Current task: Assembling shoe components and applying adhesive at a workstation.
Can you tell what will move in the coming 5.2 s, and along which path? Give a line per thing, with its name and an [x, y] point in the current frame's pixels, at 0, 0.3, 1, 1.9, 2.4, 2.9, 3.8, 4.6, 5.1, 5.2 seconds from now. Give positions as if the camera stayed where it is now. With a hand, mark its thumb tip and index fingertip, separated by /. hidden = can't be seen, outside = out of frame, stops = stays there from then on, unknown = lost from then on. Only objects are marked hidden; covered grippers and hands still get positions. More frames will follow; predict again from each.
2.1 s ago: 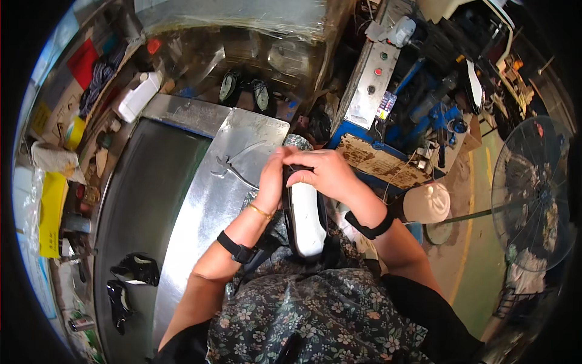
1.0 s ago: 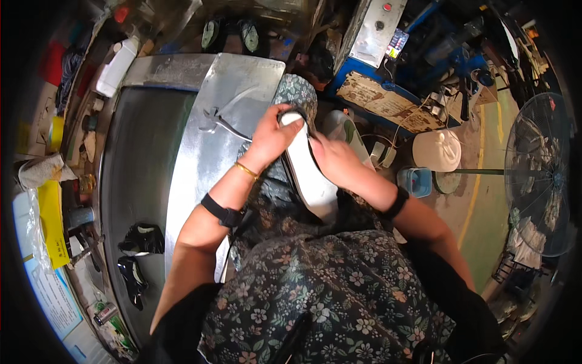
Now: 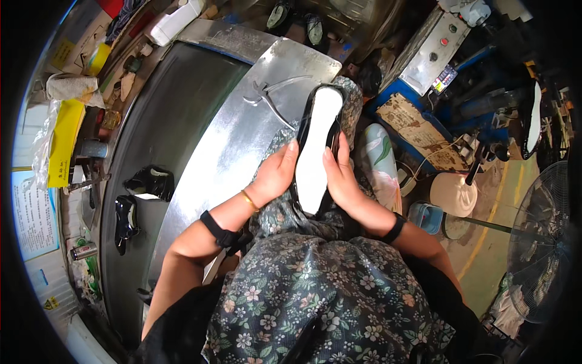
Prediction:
black patent shoe on a last with white insole: [316, 150] [325, 149] [304, 139] [241, 118] [241, 118] [246, 107] [506, 102] [527, 114] [543, 112] [533, 90]
black patent shoe on a last with white insole: [532, 116] [532, 116] [532, 116] [487, 89] [312, 190] [348, 42] [328, 28] stops
left hand: [293, 146]/[297, 146] [326, 78]/[314, 101] [295, 159]/[298, 133] [340, 133]/[341, 111] [307, 188]/[307, 140] [259, 122]/[236, 96] [300, 157]/[304, 142] [321, 164]/[324, 157] [229, 118]/[220, 113] [191, 140]/[177, 146]
right hand: [325, 153]/[336, 132] [350, 77]/[337, 88] [335, 76]/[333, 77] [451, 144]/[493, 120] [340, 207]/[327, 182] [345, 56]/[365, 41] [498, 131]/[514, 108] [516, 113]/[528, 103] [534, 111]/[539, 101] [524, 90]/[529, 82]

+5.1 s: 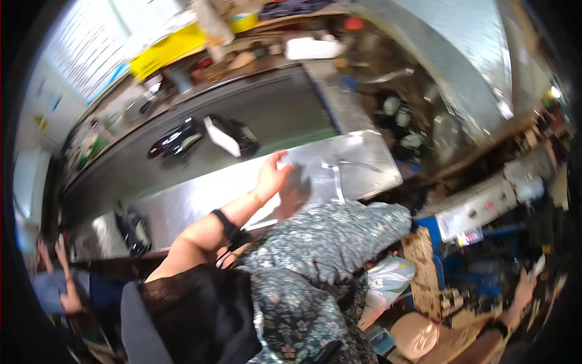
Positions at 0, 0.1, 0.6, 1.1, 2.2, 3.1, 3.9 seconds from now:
black patent shoe on a last with white insole: [535, 273] [536, 252] hidden hidden [517, 282] stops
black patent shoe on a last with white insole: [231, 136] [231, 136] [233, 130] [334, 190] [342, 250] [350, 245] [343, 233]
left hand: [286, 166]/[281, 157] [244, 158]/[229, 153] [236, 141]/[223, 122] [332, 224]/[327, 184] [357, 220]/[361, 207] [367, 214]/[370, 202] [337, 215]/[337, 207]
right hand: [526, 271]/[535, 263] [527, 251]/[535, 244] [485, 259]/[491, 250] [395, 163]/[397, 154] [364, 242]/[337, 246] [355, 253]/[364, 244] [348, 242]/[368, 230]

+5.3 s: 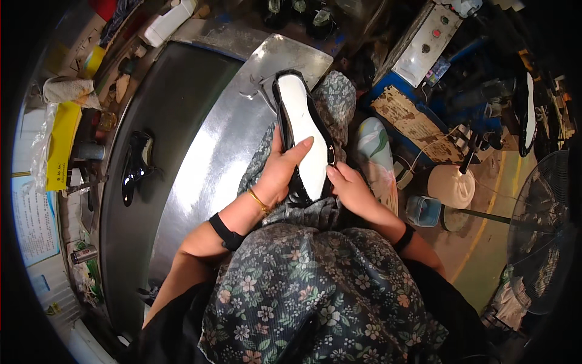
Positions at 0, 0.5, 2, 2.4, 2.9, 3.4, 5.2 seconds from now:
black patent shoe on a last with white insole: [526, 111] [526, 111] [235, 2] outside stops
black patent shoe on a last with white insole: [302, 136] [223, 123] [243, 122] [243, 122] [243, 122] [226, 115] [312, 143]
black patent shoe on a last: [274, 11] [274, 11] [274, 11] [277, 7] outside stops
left hand: [311, 141]/[288, 125] [239, 137]/[212, 112] [241, 15]/[227, 7] [284, 9]/[270, 1] [266, 31]/[257, 28] [215, 88]/[221, 90] [299, 109]/[292, 121]
right hand: [325, 168]/[323, 175] [451, 94]/[453, 84] [298, 120]/[298, 116] [296, 121]/[295, 114] [299, 120]/[299, 114] [266, 129]/[268, 109] [312, 149]/[335, 122]

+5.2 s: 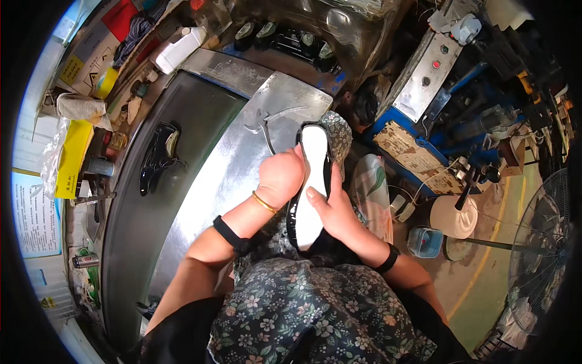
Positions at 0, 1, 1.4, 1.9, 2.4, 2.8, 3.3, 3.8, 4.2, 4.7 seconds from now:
black patent shoe on a last with white insole: [310, 185] [397, 150] [530, 130] [522, 128] [525, 119] [531, 103] [523, 83] [523, 100] [522, 113] [520, 132]
black patent shoe on a last with white insole: [159, 157] [159, 157] [159, 157] [159, 157] [159, 157] [159, 157] [159, 157] [170, 134] [201, 122] [303, 188]
left hand: [297, 152]/[292, 163] [311, 170]/[315, 153] [297, 194]/[300, 185] [295, 190]/[299, 184] [300, 186]/[303, 183] [303, 187]/[305, 188] [293, 190]/[296, 194] [168, 160]/[153, 154] [195, 164]/[208, 160] [329, 163]/[328, 115]
right hand: [308, 193]/[332, 165] [405, 191]/[416, 153] [520, 136]/[533, 122] [507, 133]/[523, 120] [510, 126]/[523, 112] [515, 108]/[525, 99] [510, 93]/[518, 85] [448, 141]/[447, 132] [354, 138]/[352, 127] [329, 143]/[334, 124]

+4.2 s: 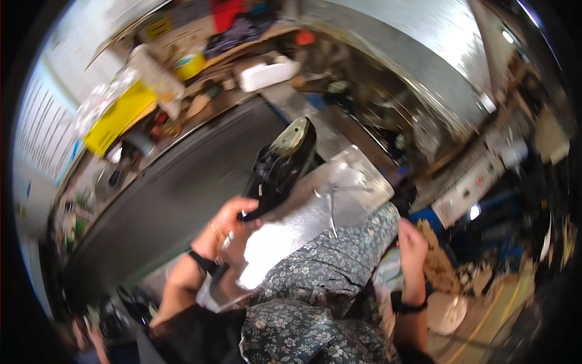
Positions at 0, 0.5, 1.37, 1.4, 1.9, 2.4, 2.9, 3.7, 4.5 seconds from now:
black patent shoe on a last with white insole: [531, 236] [524, 251] [524, 251] [524, 251] [524, 251] [524, 251] [524, 251] [524, 251] [532, 244]
black patent shoe on a last with white insole: [280, 168] [381, 280] [378, 263] [380, 266] [365, 269] [365, 273] [350, 257] [348, 264] [298, 197]
left hand: [252, 200]/[264, 201] [385, 253]/[395, 212] [385, 217]/[384, 202] [383, 219]/[382, 204] [366, 239]/[367, 225] [371, 239]/[373, 223] [346, 232]/[330, 234] [362, 218]/[344, 225] [282, 250]/[295, 224]
right hand: [400, 232]/[401, 222] [391, 237]/[399, 223] [381, 251]/[379, 248] [384, 252]/[380, 248] [363, 259]/[361, 264] [359, 278]/[372, 260] [349, 259]/[368, 245] [373, 212]/[371, 215] [516, 245]/[532, 240]

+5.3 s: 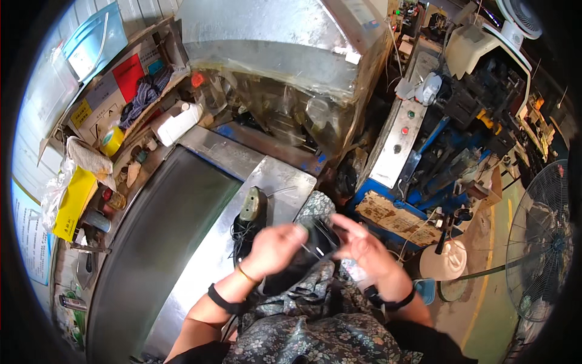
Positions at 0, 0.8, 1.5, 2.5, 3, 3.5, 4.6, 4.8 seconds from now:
black patent shoe on a last with white insole: [305, 253] [280, 139] [270, 136] stops
black patent shoe on a last with white insole: [248, 223] [251, 211] [433, 183] [485, 162] [473, 131] hidden [482, 155] [482, 155]
black patent shoe on a last with white insole: hidden hidden hidden hidden hidden outside [313, 259] [325, 261]
left hand: [302, 231]/[302, 234] [261, 232]/[245, 213] [302, 257]/[304, 236] [295, 266]/[297, 261] [266, 276]/[269, 273] [144, 359]/outside [314, 201]/[321, 210] [330, 207]/[336, 219]
right hand: [347, 256]/[335, 227] [280, 154]/[284, 142] [431, 207]/[444, 175] [476, 174]/[484, 154] [465, 146]/[468, 127] [433, 160]/[438, 148] [319, 222]/[320, 213] [330, 227]/[331, 216]

